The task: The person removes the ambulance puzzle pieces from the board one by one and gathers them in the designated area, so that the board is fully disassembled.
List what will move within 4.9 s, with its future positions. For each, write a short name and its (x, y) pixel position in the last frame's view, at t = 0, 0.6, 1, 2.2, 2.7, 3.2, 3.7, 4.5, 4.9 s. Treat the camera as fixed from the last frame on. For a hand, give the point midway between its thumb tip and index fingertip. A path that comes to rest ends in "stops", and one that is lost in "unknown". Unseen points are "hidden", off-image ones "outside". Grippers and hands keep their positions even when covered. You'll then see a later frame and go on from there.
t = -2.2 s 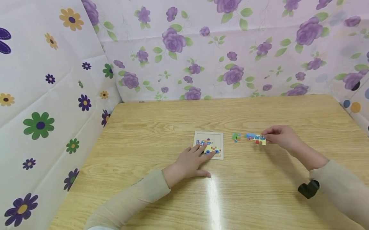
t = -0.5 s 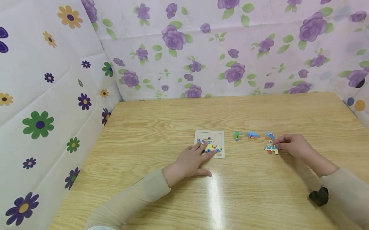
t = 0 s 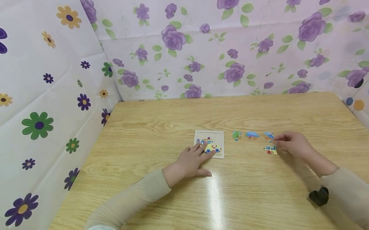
yellow puzzle piece with window and red siren: (209, 142) (209, 142) (209, 142) (207, 144) (207, 144) (207, 143) (208, 144) (216, 141) (227, 138)
right hand: (269, 140) (251, 131) (233, 130) (206, 137) (206, 136) (205, 134) (205, 135) (213, 132) (223, 129)

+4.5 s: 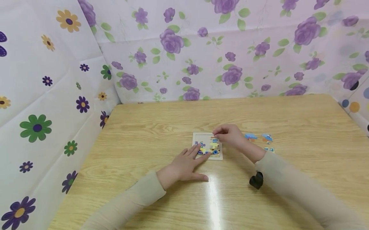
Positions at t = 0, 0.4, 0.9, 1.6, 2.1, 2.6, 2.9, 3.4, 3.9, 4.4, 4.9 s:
yellow puzzle piece with window and red siren: (214, 142) (225, 140) (237, 141) (251, 147) stops
right hand: (211, 134) (222, 131) (234, 132) (246, 138) (247, 141) (249, 140) (249, 141) (248, 138) (237, 133) (223, 134) (209, 137)

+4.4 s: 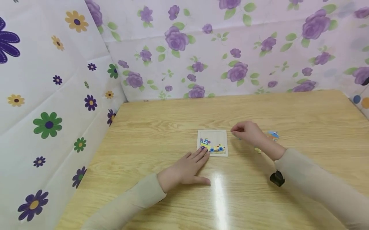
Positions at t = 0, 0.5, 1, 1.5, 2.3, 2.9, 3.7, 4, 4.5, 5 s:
puzzle piece with blue and purple pattern: (205, 141) (205, 141) (205, 141) (204, 141) (204, 141) (204, 141) (211, 137) (220, 136) (232, 139) (242, 143)
right hand: (228, 132) (214, 135) (206, 138) (204, 137) (203, 136) (203, 136) (210, 132) (219, 130) (230, 133) (240, 138)

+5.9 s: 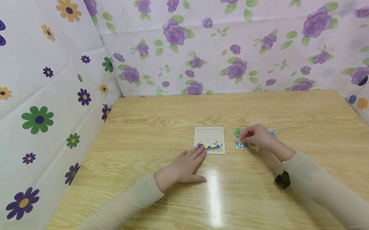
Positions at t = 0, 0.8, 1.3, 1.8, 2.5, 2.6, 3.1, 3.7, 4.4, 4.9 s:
yellow puzzle piece with blue wheel and red tab: (218, 146) (218, 146) (218, 146) (218, 146) (218, 147) (218, 146) (224, 145) (241, 144) (261, 152) (273, 158)
right hand: (239, 139) (223, 143) (215, 143) (215, 141) (215, 141) (216, 141) (222, 139) (239, 139) (257, 145) (267, 150)

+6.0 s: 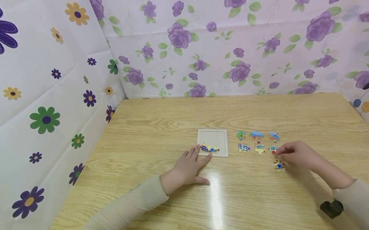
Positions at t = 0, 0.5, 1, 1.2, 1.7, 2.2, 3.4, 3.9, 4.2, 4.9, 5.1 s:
yellow puzzle piece with blue wheel and dark tabs: (212, 149) (212, 149) (212, 149) (212, 149) (212, 149) (212, 149) (212, 149) (218, 149) (226, 147) (251, 154) (255, 158)
right hand: (271, 155) (258, 145) (237, 141) (230, 141) (218, 144) (215, 146) (211, 146) (217, 145) (225, 143) (249, 149) (254, 153)

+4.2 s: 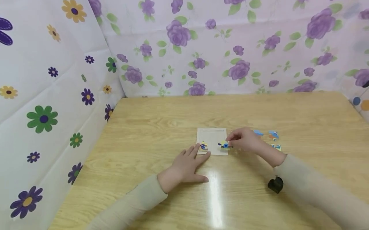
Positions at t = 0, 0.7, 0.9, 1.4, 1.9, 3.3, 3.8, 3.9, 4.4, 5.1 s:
yellow puzzle piece with blue wheel and dark tabs: (225, 146) (250, 152) (254, 157) (262, 163) (262, 163) (264, 163) (264, 163) (264, 163) hidden hidden
right hand: (225, 142) (248, 148) (253, 152) (259, 157) (259, 159) (249, 145) (226, 140) (222, 139) (205, 139) (200, 142)

